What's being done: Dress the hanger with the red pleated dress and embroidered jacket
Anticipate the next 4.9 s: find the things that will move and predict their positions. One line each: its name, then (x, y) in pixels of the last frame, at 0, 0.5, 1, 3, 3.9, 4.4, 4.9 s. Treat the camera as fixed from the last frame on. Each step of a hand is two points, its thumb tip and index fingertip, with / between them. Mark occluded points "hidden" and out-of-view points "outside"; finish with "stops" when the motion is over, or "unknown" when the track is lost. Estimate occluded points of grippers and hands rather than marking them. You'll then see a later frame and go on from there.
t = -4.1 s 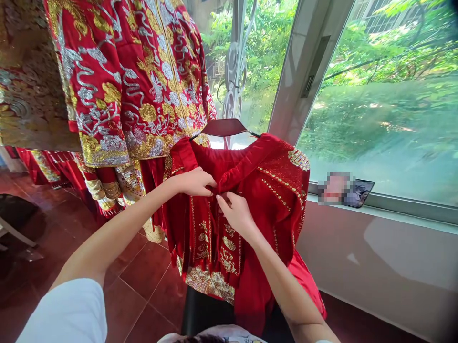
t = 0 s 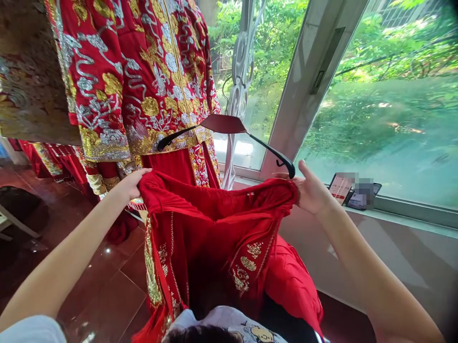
red pleated dress: (215, 248) (224, 230) (217, 222) (241, 210) (224, 220) (226, 215) (228, 209)
right hand: (297, 161)/(279, 174) (294, 153)/(294, 160) (289, 153)/(292, 160) unknown

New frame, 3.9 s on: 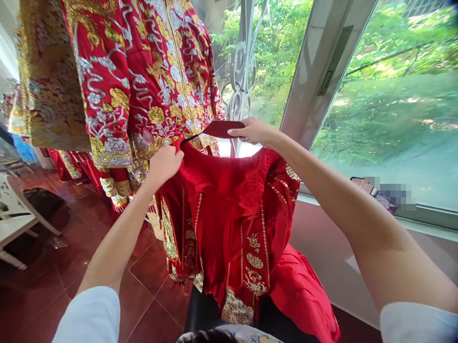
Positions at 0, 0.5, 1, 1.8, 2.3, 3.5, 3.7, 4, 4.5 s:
red pleated dress: (225, 224) (226, 219) (228, 212) (231, 206) (230, 212) (227, 216) (229, 220) (230, 218) (232, 214)
right hand: (226, 133)/(234, 137) (223, 133)/(232, 139) (227, 133)/(236, 138) (279, 125)/(288, 137) (287, 141)/(283, 142) (263, 141)/(261, 138) (264, 132)/(265, 141) (267, 125)/(260, 136) (257, 215)/(271, 215)

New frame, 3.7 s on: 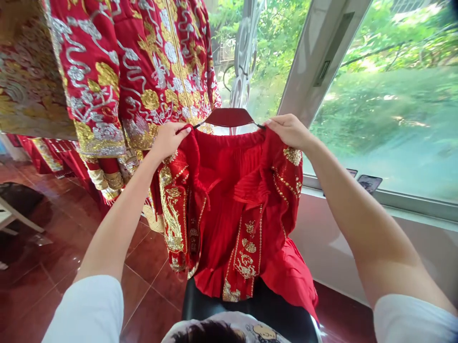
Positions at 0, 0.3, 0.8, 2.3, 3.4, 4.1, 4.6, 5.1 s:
red pleated dress: (229, 210) (230, 208) (231, 205) (234, 200) stops
left hand: (189, 129)/(182, 140) (190, 119)/(190, 130) (201, 193)/(191, 191) (196, 214)/(195, 214) (216, 242)/(219, 242) (216, 219)/(218, 221) (222, 214)/(222, 216) (221, 216)/(225, 219)
right hand: (264, 121)/(265, 130) (269, 113)/(260, 125) (255, 204)/(268, 203) (219, 202)/(220, 204) (220, 227)/(219, 235) (219, 215)/(218, 224) (223, 183)/(220, 187) (218, 199)/(212, 209)

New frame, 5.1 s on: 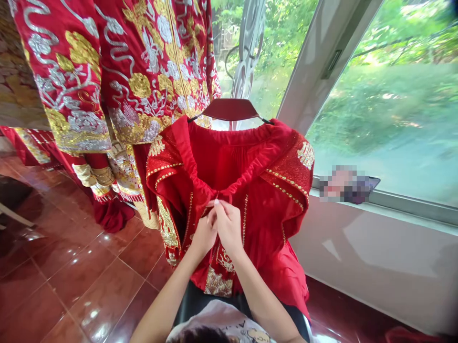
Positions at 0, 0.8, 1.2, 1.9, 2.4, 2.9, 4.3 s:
red pleated dress: (230, 200) (230, 200) (230, 201) (230, 199) (230, 198) (229, 200) (230, 214)
left hand: (218, 218)/(222, 221) (225, 229)/(227, 239) (205, 220)/(208, 215) (216, 203)/(209, 197) (191, 210)/(187, 210) (155, 219)/(156, 223) (183, 164)/(174, 159)
right hand: (216, 202)/(209, 213) (222, 208)/(219, 212) (216, 214)/(216, 218) (217, 217)/(218, 221) (214, 218)/(214, 223) (226, 217)/(228, 224) (271, 165)/(270, 156)

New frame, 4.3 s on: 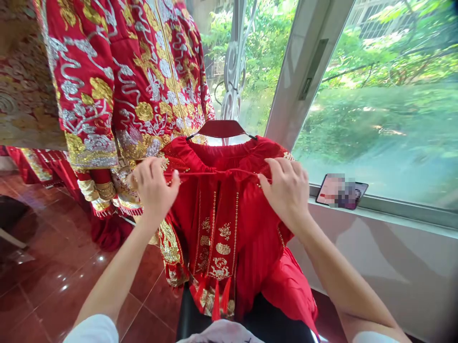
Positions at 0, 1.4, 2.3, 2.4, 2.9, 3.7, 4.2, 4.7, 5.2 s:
red pleated dress: (225, 219) (227, 229) (228, 224) (227, 223) (227, 222) (226, 218) stops
left hand: (182, 175)/(174, 171) (192, 172)/(198, 159) (226, 167)/(209, 161) (224, 169)/(209, 162) (202, 166)/(204, 165) (210, 160)/(211, 153) (208, 161)/(212, 152) (220, 178)/(222, 169) (223, 169)/(228, 159)
right hand: (258, 173)/(258, 166) (257, 169)/(243, 144) (226, 166)/(223, 139) (227, 167)/(222, 141) (240, 165)/(238, 135) (244, 154)/(239, 137) (251, 157)/(246, 143) (224, 197)/(218, 192) (224, 190)/(223, 189)

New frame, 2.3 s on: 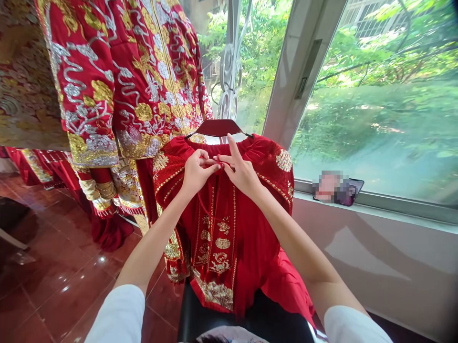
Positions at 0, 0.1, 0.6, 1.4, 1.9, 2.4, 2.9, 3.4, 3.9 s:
red pleated dress: (225, 219) (225, 218) (224, 218) (223, 214) (224, 213) stops
left hand: (223, 165)/(207, 160) (222, 167)/(207, 160) (200, 165)/(202, 163) (207, 159)/(209, 151) (206, 160)/(210, 151) (218, 176)/(220, 167) (220, 167)/(225, 157) (219, 175)/(224, 169) (216, 192)/(214, 188)
right hand: (223, 164)/(219, 138) (224, 165)/(218, 141) (237, 163)/(234, 134) (240, 153)/(235, 136) (247, 155)/(242, 142) (222, 194)/(216, 190) (222, 188)/(221, 186) (218, 185)/(218, 190) (219, 186)/(219, 192)

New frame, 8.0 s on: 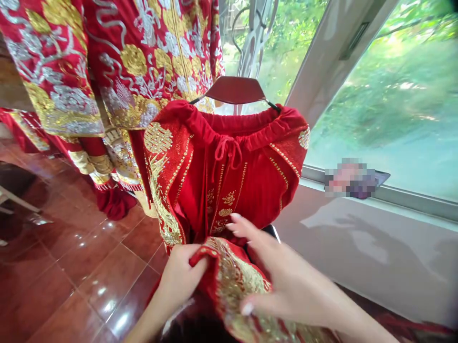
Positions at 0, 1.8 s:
red embroidered jacket: (240, 286) (123, 171)
left hand: (206, 253)/(202, 268) (83, 167)/(94, 170)
right hand: (244, 295)/(233, 231) (153, 98)/(157, 103)

